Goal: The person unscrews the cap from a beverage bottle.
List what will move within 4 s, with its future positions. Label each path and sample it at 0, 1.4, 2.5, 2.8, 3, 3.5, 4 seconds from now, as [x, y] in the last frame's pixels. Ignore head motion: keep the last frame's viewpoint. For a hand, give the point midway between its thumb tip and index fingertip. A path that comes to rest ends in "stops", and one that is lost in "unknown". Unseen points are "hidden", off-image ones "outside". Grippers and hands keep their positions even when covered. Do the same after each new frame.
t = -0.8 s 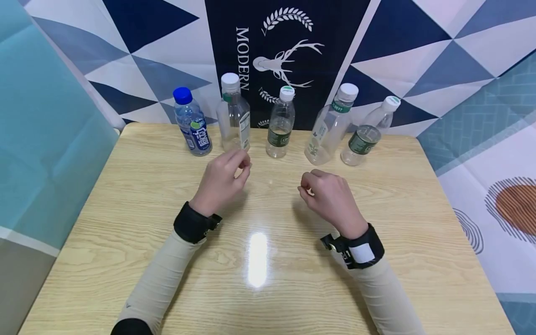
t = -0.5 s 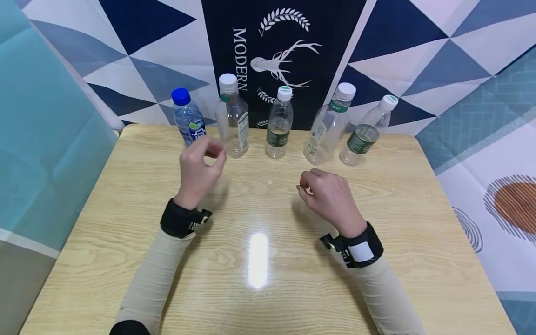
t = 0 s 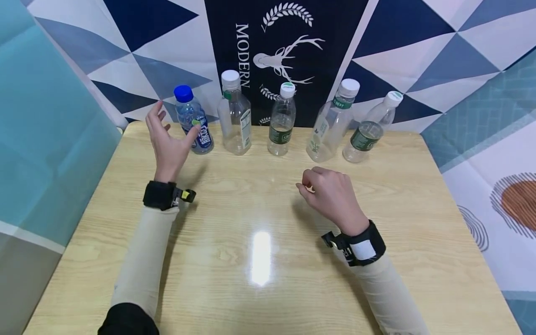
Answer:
clear plastic bottle with blue label: [194, 124] [192, 123] [231, 154] [251, 162] [264, 168] [270, 179] [264, 180]
blue bottle cap: [183, 93] [186, 95] [252, 134] [276, 145] [292, 156] [306, 169] [311, 171]
left hand: [189, 113] [204, 116] [246, 154] [265, 162] [277, 169] [284, 178] [282, 178]
right hand: [312, 188] [311, 188] [305, 185] [303, 176] [305, 167] [310, 167] [315, 171]

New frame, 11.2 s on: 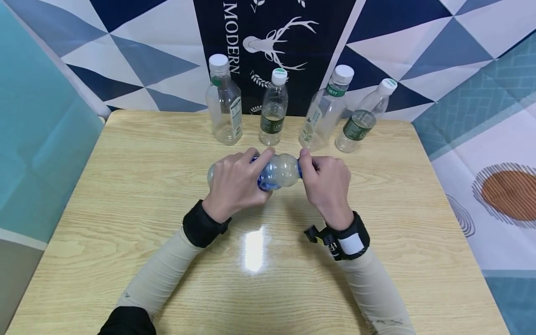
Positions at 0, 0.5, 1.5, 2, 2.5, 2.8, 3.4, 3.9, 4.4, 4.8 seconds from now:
left hand: [278, 169] [280, 177] [277, 174] [277, 171] [280, 180] [282, 179] [278, 171] [279, 173] [279, 176] [281, 179]

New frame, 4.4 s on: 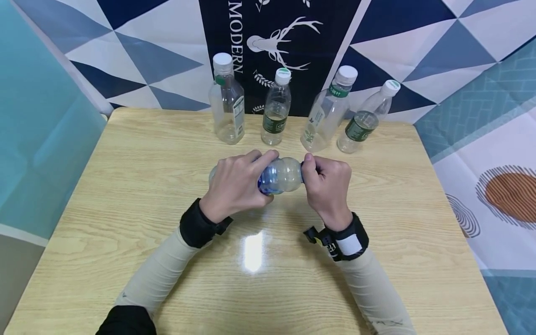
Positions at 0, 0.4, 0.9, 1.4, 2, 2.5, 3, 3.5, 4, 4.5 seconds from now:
right hand: [321, 171] [322, 172] [321, 173] [322, 166] [322, 172] [320, 169] [321, 165] [317, 164] [319, 159] [322, 165]

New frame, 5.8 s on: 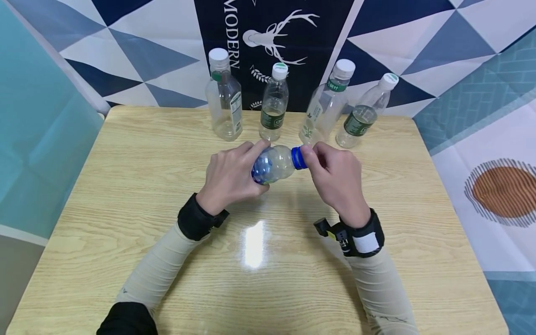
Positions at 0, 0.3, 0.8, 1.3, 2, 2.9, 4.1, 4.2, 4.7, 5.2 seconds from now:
clear plastic bottle with blue label: [259, 167] [258, 167] [260, 167] [260, 169] [260, 168] [259, 166] [260, 167] [260, 167] [256, 163] [254, 157]
blue bottle cap: [301, 157] [301, 155] [304, 156] [304, 158] [304, 155] [366, 178] [367, 191] stops
right hand: [318, 158] [313, 156] [312, 152] [317, 158] [312, 154] [374, 179] [377, 189] [374, 184] [326, 160] [298, 157]

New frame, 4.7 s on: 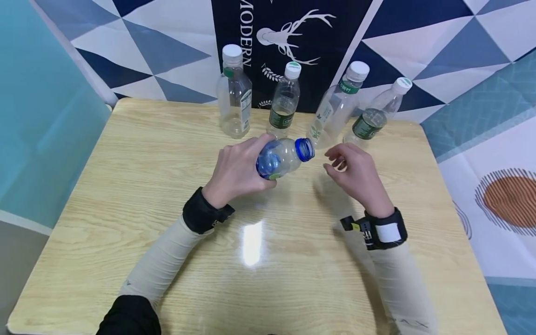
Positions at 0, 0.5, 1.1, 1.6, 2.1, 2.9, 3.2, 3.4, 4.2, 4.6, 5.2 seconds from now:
clear plastic bottle with blue label: [265, 162] [265, 156] [242, 132] [179, 106] stops
left hand: [283, 162] [281, 155] [260, 132] [196, 92] [189, 89] [191, 92] [190, 94] [189, 94] [167, 100] [193, 131] [231, 110]
right hand: [336, 161] [309, 157] [312, 158] [307, 159] stops

